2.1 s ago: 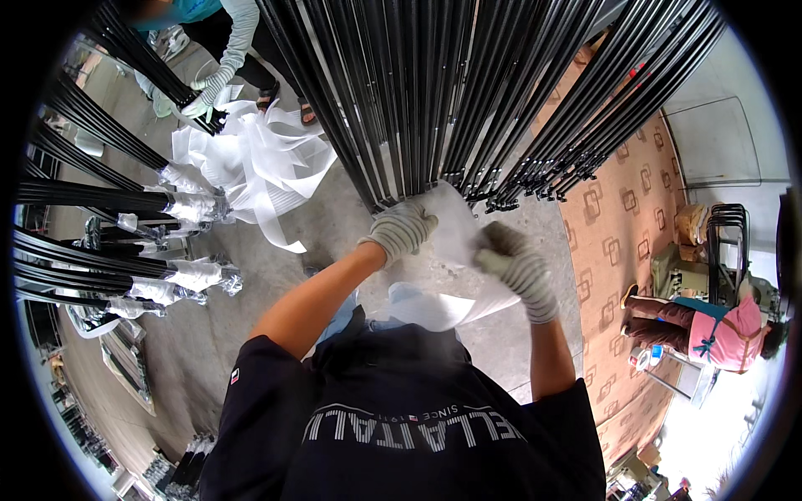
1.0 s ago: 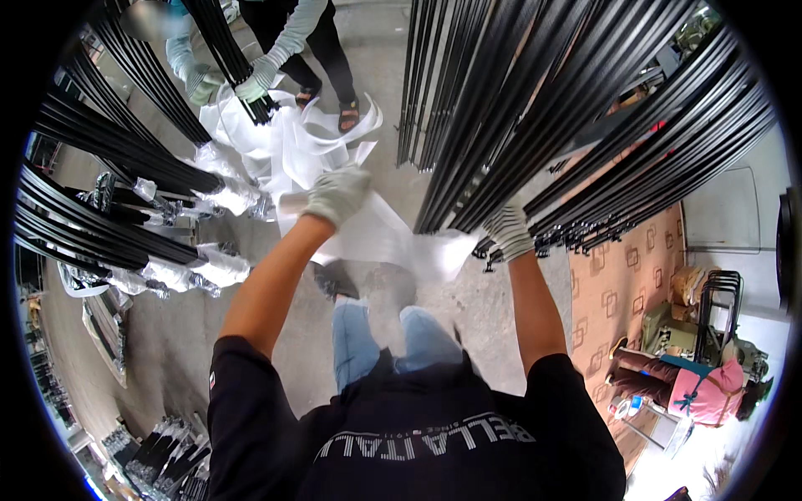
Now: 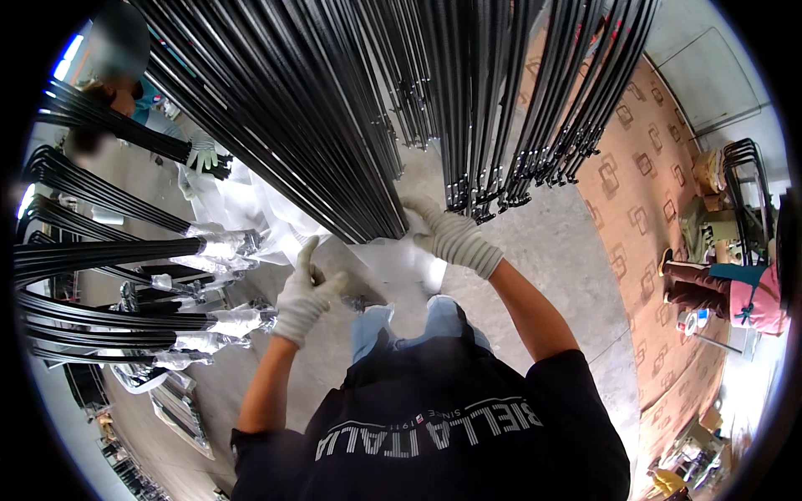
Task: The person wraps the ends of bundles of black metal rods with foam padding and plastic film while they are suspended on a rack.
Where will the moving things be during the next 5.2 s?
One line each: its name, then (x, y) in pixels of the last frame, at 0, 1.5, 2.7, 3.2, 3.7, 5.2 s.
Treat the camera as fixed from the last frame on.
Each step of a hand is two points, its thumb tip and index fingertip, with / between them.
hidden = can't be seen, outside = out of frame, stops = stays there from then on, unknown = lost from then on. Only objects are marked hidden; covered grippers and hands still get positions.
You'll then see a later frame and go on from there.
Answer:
bundle of black metal rods: (288, 119) (311, 66) (301, 69) (289, 72) (289, 68) (268, 145)
white foam padding sheet: (401, 261) (437, 312) (398, 292) (378, 236) (371, 217) (411, 267)
left hand: (346, 282)/(330, 256) (371, 263)/(395, 235) (369, 208)/(379, 191) (331, 197)/(326, 195) (345, 196)/(343, 188) (411, 297)/(401, 265)
right hand: (414, 234)/(412, 212) (479, 339)/(493, 328) (338, 322)/(337, 317) (328, 222)/(329, 220) (387, 208)/(390, 201) (449, 264)/(449, 260)

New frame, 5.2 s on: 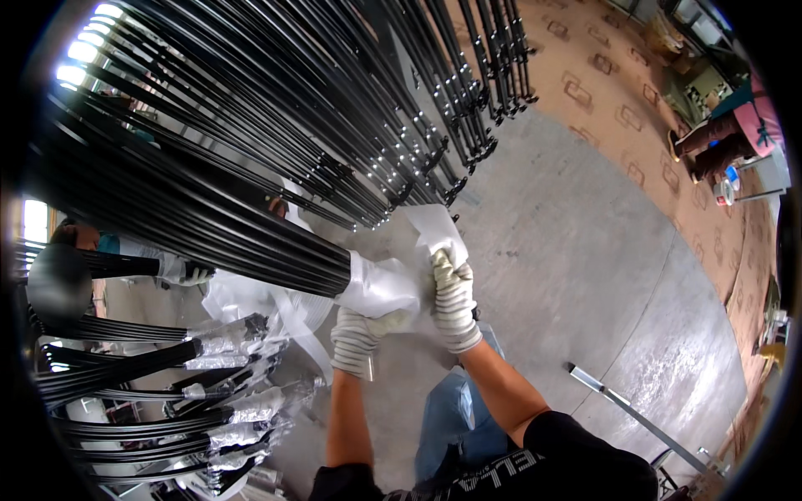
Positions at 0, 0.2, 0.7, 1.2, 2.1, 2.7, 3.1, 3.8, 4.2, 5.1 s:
bundle of black metal rods: (188, 219) (207, 192) (299, 171) (236, 202) (205, 203) (206, 242) (193, 249) (186, 255) (196, 243) (230, 210)
white foam padding sheet: (391, 278) (388, 274) (387, 268) (386, 287) (378, 283) (361, 301) (348, 307) (346, 301) (343, 300) (355, 297)
roll of clear plastic film: (370, 363) (371, 358) (405, 343) (423, 422) (377, 345) (369, 356) (351, 360) (351, 355) (353, 349) hidden
left hand: (406, 311)/(382, 281) (392, 311)/(382, 294) (416, 294)/(403, 272) (411, 380)/(417, 385) (386, 318)/(383, 296) (374, 323)/(372, 303) (353, 333)/(350, 315) (353, 331)/(352, 313) (356, 326)/(356, 310) (322, 332)/(316, 323)
right hand: (433, 254)/(433, 250) (430, 241)/(425, 240) (454, 286)/(446, 284) (467, 298)/(453, 289) (463, 303)/(451, 295) (430, 300)/(417, 247) (377, 302)/(362, 285) (394, 289)/(382, 272) (452, 331)/(453, 315) (322, 347)/(320, 336)

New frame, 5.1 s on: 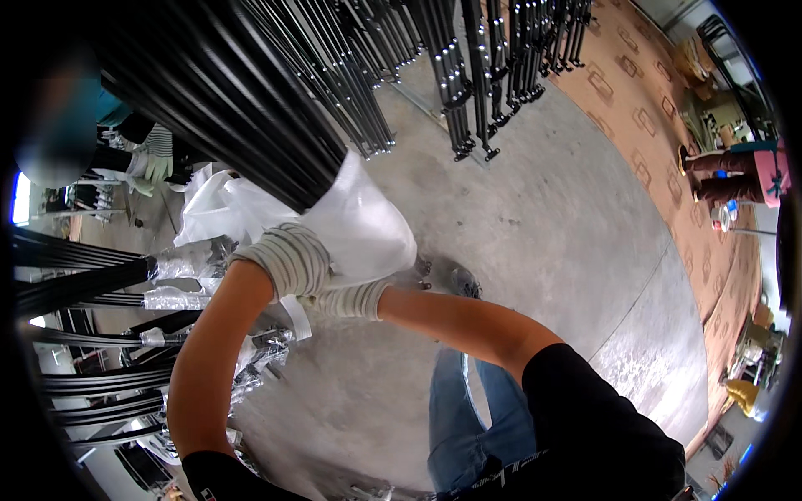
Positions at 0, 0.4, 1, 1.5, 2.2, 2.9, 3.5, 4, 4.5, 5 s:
bundle of black metal rods: (226, 100) (255, 95) (362, 40) outside outside (299, 60) (278, 39) (303, 2) outside outside
white foam padding sheet: (361, 228) (368, 214) (409, 191) (452, 179) (455, 206) (400, 202) (404, 198) (389, 182) (390, 178) (417, 212)
roll of clear plastic film: hidden hidden hidden hidden (507, 250) (401, 291) (494, 323) (347, 307) (315, 234) (477, 67)
left hand: (315, 266)/(308, 255) (335, 254)/(323, 254) (366, 213)/(360, 216) (426, 161)/(427, 156) (430, 275)/(409, 220) (435, 245)/(405, 216) (429, 235)/(404, 206) (395, 201)/(392, 195) (372, 176)/(382, 177) (409, 226)/(402, 206)
right hand: (309, 289)/(308, 275) (311, 296)/(314, 270) (448, 182)/(408, 202) (463, 175)/(441, 171) (491, 256)/(498, 243) (456, 295)/(453, 278) (490, 343)/(481, 318) (381, 316)/(330, 267) (330, 258)/(324, 213) (497, 68)/(427, 87)

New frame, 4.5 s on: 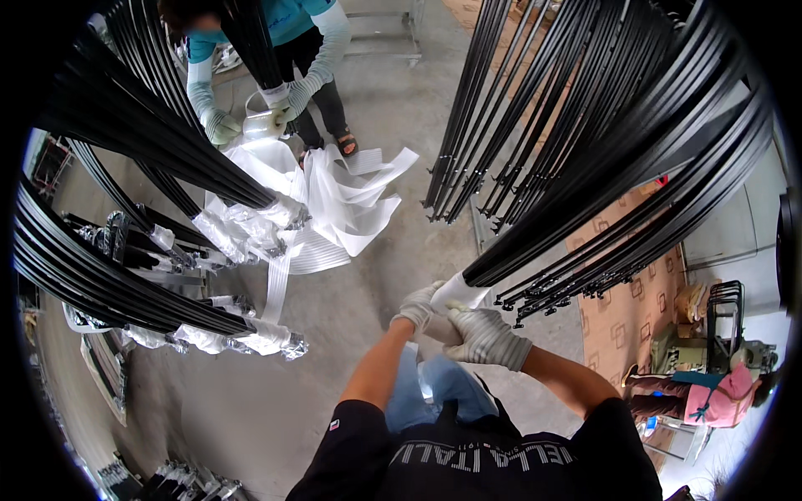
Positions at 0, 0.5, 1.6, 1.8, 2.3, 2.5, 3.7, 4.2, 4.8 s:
bundle of black metal rods: (601, 175) (593, 179) (600, 197) (604, 195) (602, 205) (599, 202) (604, 198) (604, 199) (616, 192)
white foam padding sheet: (456, 296) (455, 326) (468, 349) (473, 349) (474, 344) stops
roll of clear plastic film: (444, 329) (568, 329) (465, 294) (461, 293) (456, 306) (456, 307) (466, 305) (480, 283) (459, 295)
left hand: (447, 287)/(451, 290) (444, 331)/(448, 316) (477, 323)/(472, 315) (461, 327)/(455, 318) (449, 318)/(445, 313) (445, 321)/(442, 315) (444, 314)/(445, 311) (442, 313)/(445, 309) (453, 303)/(459, 297)
right hand: (449, 350)/(453, 322) (574, 338)/(546, 317) (468, 297)/(453, 290) (458, 289)/(450, 288) (457, 308)/(446, 298) (457, 313)/(447, 297) (462, 292)/(451, 303) (477, 299)/(467, 285) (474, 310)/(463, 308)

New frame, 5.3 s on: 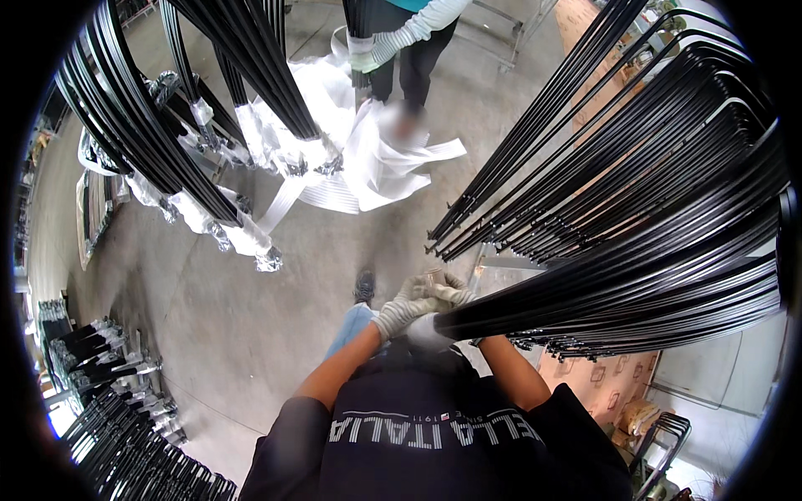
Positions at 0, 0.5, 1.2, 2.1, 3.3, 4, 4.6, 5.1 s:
bundle of black metal rods: (614, 276) (614, 272) (498, 270) (504, 285) (530, 277) (505, 248) (517, 169) (501, 162)
white foam padding sheet: (426, 332) (427, 333) (430, 332) hidden (435, 342) (418, 313) (429, 325) (431, 325)
roll of clear plastic film: (435, 286) (457, 290) (465, 344) (434, 336) (409, 332) (447, 319) (475, 309) (474, 354)
left hand: (433, 299)/(430, 283) (428, 302)/(425, 296) (421, 302)/(415, 302) (430, 358)/(431, 324) (418, 344)/(409, 315) (439, 296)/(449, 295) (441, 298)/(447, 285) (424, 328)/(435, 304)
right hand: (439, 286)/(433, 274) (456, 293)/(443, 286) (474, 325)/(474, 303) (425, 357)/(438, 340) (461, 351)/(439, 304) (467, 338)/(475, 324) (459, 306)/(468, 297) (460, 366)/(466, 343)

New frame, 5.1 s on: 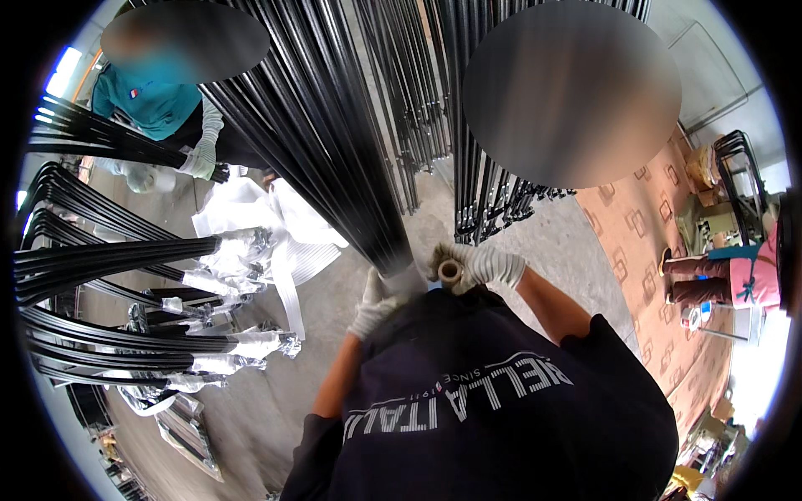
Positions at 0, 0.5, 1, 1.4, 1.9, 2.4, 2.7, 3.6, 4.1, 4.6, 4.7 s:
bundle of black metal rods: (313, 138) (349, 153) (430, 138) (465, 131) (450, 157) (487, 120) (543, 137) (454, 165) (375, 209) (361, 232) (358, 237)
white foam padding sheet: (403, 283) (407, 289) (420, 311) (438, 320) (431, 319) (439, 311) (485, 295) (431, 326) (413, 312) (402, 319) (396, 319)
roll of clear plastic film: (451, 272) (423, 305) (390, 314) (401, 272) (420, 264) (438, 256) (465, 257) (452, 319) (467, 333) (410, 367) (401, 365)
left hand: (401, 291)/(390, 267) (410, 315)/(400, 291) (412, 325)/(396, 291) (407, 286)/(397, 267) (443, 389)/(421, 371) (376, 316)/(381, 309) (457, 275)/(461, 273) (438, 330)/(439, 321) (436, 306)/(431, 294) (407, 331)/(390, 319) (408, 353)/(390, 338)
right hand: (450, 292)/(434, 270) (427, 319)/(422, 291) (429, 235)/(423, 240) (430, 235)/(422, 240) (427, 254)/(419, 258) (443, 261)/(438, 256) (475, 268)/(471, 256) (441, 332)/(436, 306) (457, 342)/(458, 318) (413, 374)/(417, 353) (409, 374)/(410, 354)

